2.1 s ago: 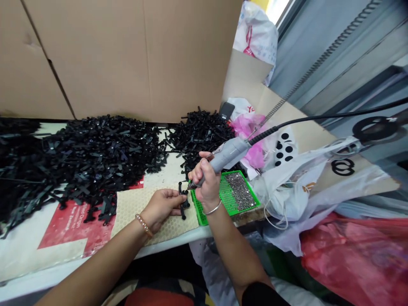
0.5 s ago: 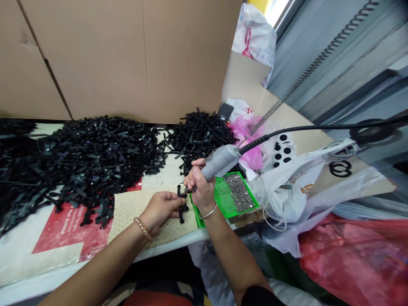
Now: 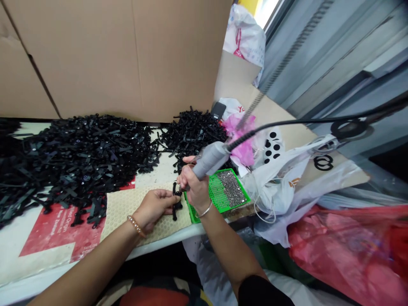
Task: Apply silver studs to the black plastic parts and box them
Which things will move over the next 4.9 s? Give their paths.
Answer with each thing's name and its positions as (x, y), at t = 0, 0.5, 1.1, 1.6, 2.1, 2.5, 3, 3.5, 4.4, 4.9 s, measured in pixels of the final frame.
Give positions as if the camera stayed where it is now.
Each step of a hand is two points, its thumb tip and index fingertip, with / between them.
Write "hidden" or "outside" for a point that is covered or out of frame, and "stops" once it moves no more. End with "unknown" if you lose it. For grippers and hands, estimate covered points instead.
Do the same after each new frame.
grey electric screwdriver: (208, 162) (250, 178) (245, 177) (246, 177) (244, 178) (237, 168) (215, 168) (216, 169) (216, 171) (208, 172)
right hand: (187, 167)/(188, 161) (232, 176)/(232, 172) (227, 176)/(227, 173) (228, 177)/(227, 173) (226, 177)/(227, 175) (216, 172)/(213, 160) (194, 172)/(194, 166) (194, 173)/(195, 168) (193, 175)/(194, 169) (184, 181)/(185, 177)

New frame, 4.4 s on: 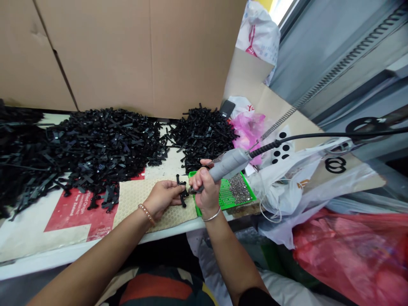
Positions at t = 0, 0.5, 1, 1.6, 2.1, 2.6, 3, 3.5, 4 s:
grey electric screwdriver: (224, 166) (216, 166) (261, 169) (254, 174) (251, 175) (218, 151) (219, 154) stops
right hand: (202, 169)/(202, 163) (193, 173)/(194, 170) (239, 169)/(238, 164) (235, 175)/(236, 170) (234, 175)/(236, 170) (199, 155)/(198, 150) (199, 157)/(199, 153) stops

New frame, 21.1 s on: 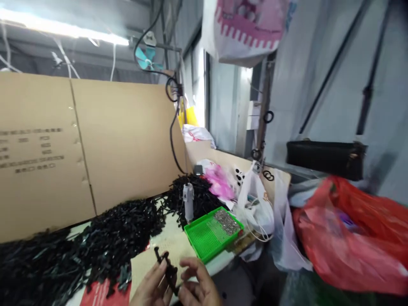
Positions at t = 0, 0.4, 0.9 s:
black plastic part: (169, 271) (143, 252) (140, 272)
left hand: (169, 260)/(167, 253) (142, 245)/(142, 247) (141, 267)/(142, 263)
right hand: (180, 288)/(180, 262) (145, 264)/(142, 243) (152, 273)/(154, 243)

